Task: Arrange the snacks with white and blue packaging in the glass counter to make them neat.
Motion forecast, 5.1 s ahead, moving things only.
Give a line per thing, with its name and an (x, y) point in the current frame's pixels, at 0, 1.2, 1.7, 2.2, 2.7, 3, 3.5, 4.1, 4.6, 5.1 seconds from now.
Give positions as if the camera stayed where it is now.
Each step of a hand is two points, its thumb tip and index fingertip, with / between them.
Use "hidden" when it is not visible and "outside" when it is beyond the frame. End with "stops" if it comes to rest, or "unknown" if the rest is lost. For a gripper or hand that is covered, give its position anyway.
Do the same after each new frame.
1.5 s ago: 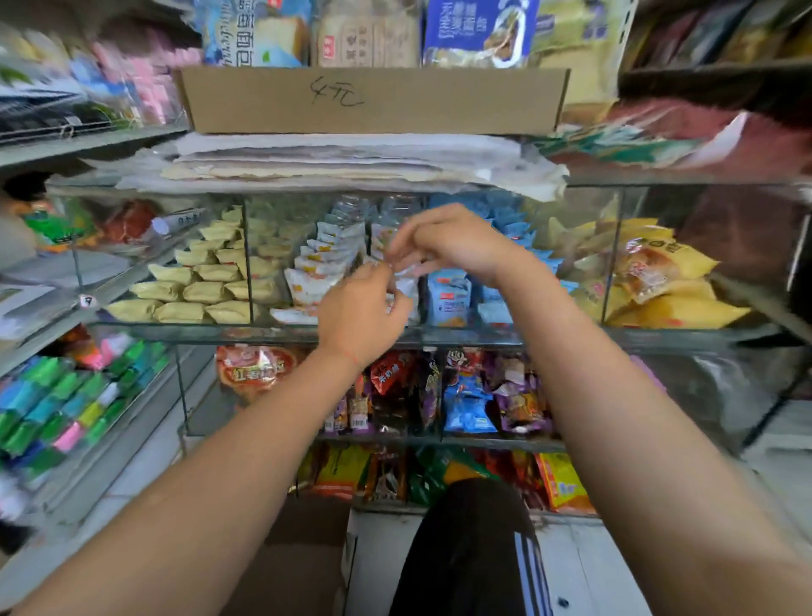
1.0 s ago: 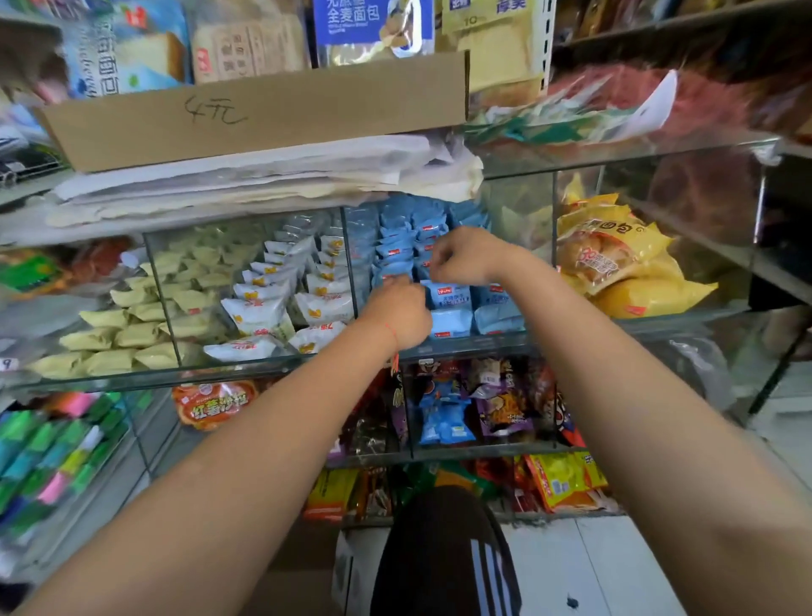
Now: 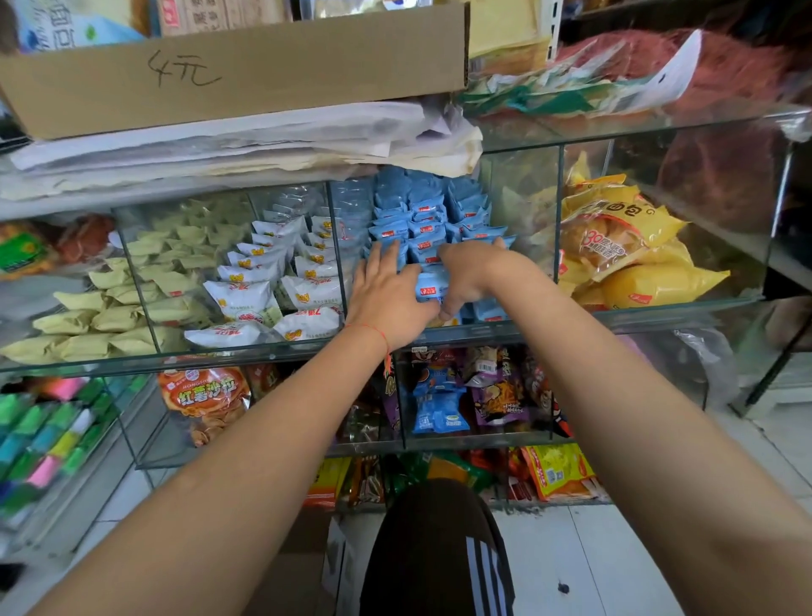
right hand: (442, 318)/(443, 259) (420, 220)/(425, 239) (425, 213)/(431, 215) (444, 211)/(454, 200) (459, 222)/(467, 215) (461, 220)/(465, 216) (453, 199)/(470, 206) (458, 188)/(462, 198) (465, 192)/(466, 190) (469, 220)/(469, 206)

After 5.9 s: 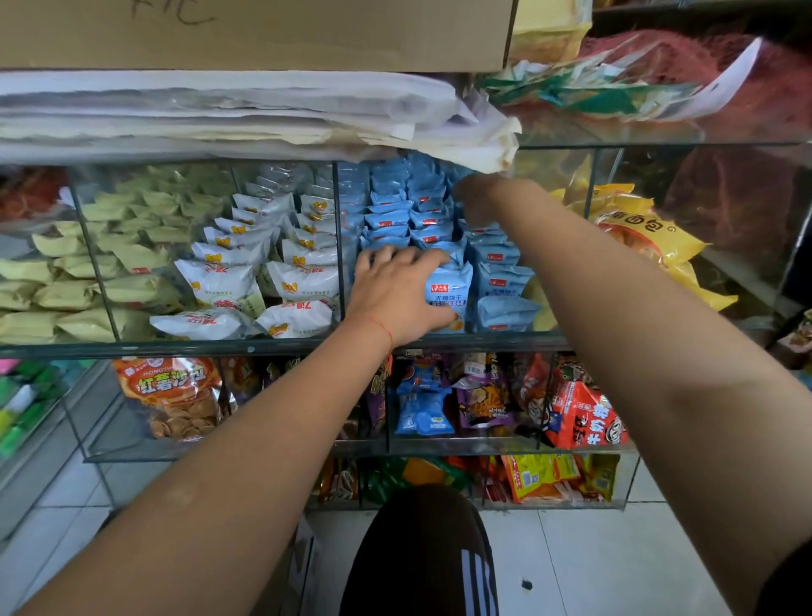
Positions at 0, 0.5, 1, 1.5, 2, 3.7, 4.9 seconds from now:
light blue snack packet: (448, 292) (463, 295) (448, 300) (453, 299) (454, 310) (460, 316) (460, 316)
left hand: (455, 306)/(448, 252) (493, 298)/(466, 266) (451, 325)/(446, 246) (471, 322)/(450, 244) (437, 276)/(437, 260) (446, 280)/(434, 259) (446, 284)/(438, 263)
right hand: (479, 215)/(468, 202) (501, 261)/(485, 243) (502, 326)/(479, 216) (500, 330)/(488, 257) (481, 226)/(473, 220) (468, 196)/(468, 201) (453, 210)/(437, 206)

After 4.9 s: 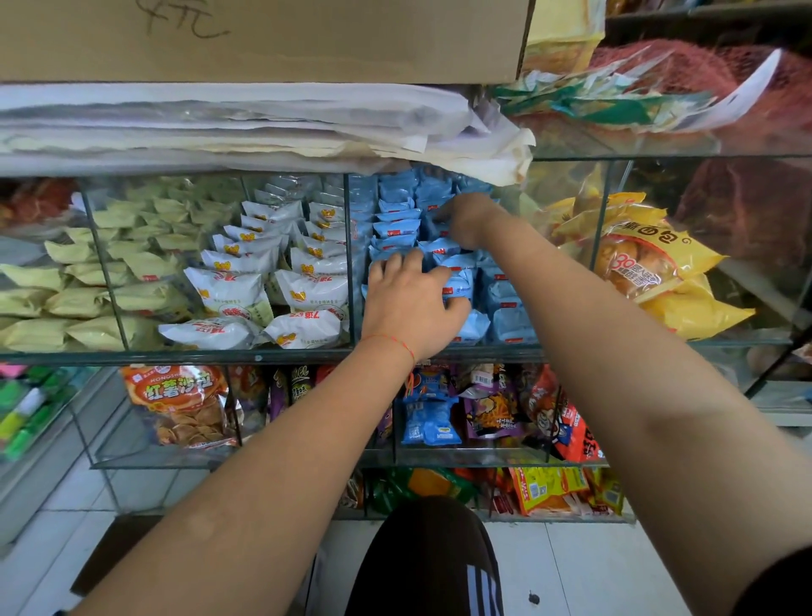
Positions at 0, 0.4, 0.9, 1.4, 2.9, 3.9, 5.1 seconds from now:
left hand: (456, 295)/(447, 272) (453, 293)/(447, 270) (451, 285)/(435, 259) (445, 280)/(420, 254) (446, 282)/(419, 250) (466, 293)/(470, 278) (464, 292)/(468, 278)
right hand: (462, 219)/(445, 214) (452, 222)/(442, 223) (435, 206)/(440, 214) (412, 229)/(407, 226) (406, 220)/(420, 204) (448, 259)/(431, 266) (507, 247)/(501, 245)

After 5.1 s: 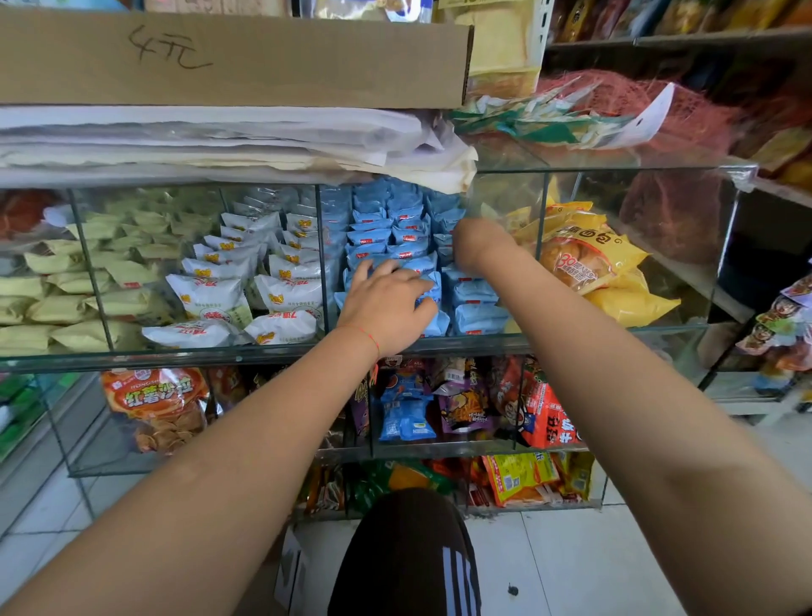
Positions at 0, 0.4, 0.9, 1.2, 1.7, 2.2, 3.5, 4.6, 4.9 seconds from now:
light blue snack packet: (430, 287) (430, 287) (420, 292) (411, 292) (419, 294) (419, 294) (423, 290) stops
left hand: (429, 290)/(434, 278) (427, 289)/(434, 280) (389, 283)/(400, 271) (391, 311)/(387, 295) (372, 289)/(379, 266) (368, 291)/(378, 285) (401, 269)/(395, 253) (415, 286)/(409, 263) (416, 287)/(409, 263)
right hand: (469, 251)/(464, 250) (453, 266)/(458, 253) (430, 271)/(433, 271) (420, 321)/(417, 310) (423, 282)/(423, 276) (413, 273)/(406, 257) (423, 238)/(405, 220) (413, 241)/(413, 246) (417, 224)/(418, 223)

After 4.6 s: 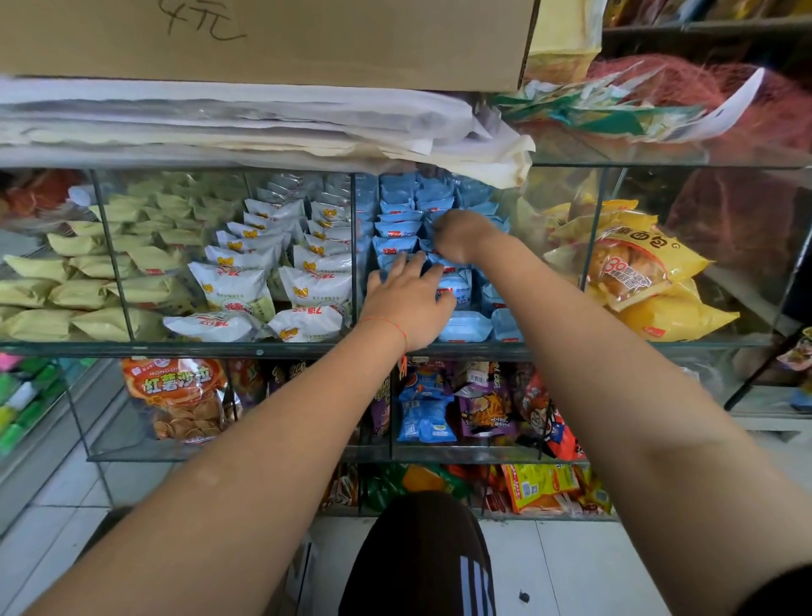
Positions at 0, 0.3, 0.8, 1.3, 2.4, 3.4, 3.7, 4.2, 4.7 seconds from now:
left hand: (447, 286)/(441, 260) (448, 287)/(440, 260) (447, 287)/(441, 259) (450, 288)/(441, 258) (449, 289)/(441, 260) (450, 292)/(449, 260) (446, 291)/(430, 255) (441, 284)/(421, 250) (399, 273)/(412, 257)
right hand: (445, 236)/(443, 241) (448, 218)/(449, 217) (451, 217)/(445, 207) (434, 221)/(432, 215) (411, 215)/(398, 208) (420, 228)/(428, 230) (445, 236)/(445, 251) (464, 236)/(455, 243) (454, 265)/(453, 254)

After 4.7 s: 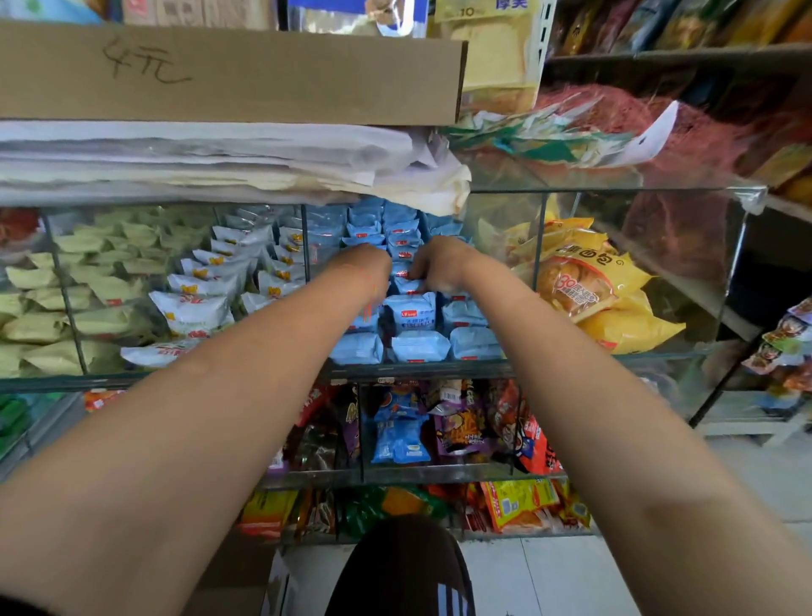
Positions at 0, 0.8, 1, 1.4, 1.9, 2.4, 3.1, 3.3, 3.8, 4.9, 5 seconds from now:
light blue snack packet: (411, 311) (411, 311) (411, 311) (407, 309) (409, 311) (425, 310) (431, 312) (430, 312) (421, 306) stops
left hand: (363, 295)/(377, 279) (376, 289)/(373, 302) (388, 290)/(377, 275) (421, 321)/(410, 287) (416, 323)/(399, 287) (429, 315)/(416, 312) (438, 321)/(429, 286) (438, 321)/(429, 288) (420, 304)/(407, 280) stops
right hand: (417, 286)/(417, 275) (395, 278)/(407, 283) (389, 301)/(399, 278) (413, 320)/(411, 300) (422, 307)/(417, 296) (438, 294)/(436, 292) (476, 307)/(445, 299) (472, 306)/(449, 300) (430, 264)/(429, 255) unknown

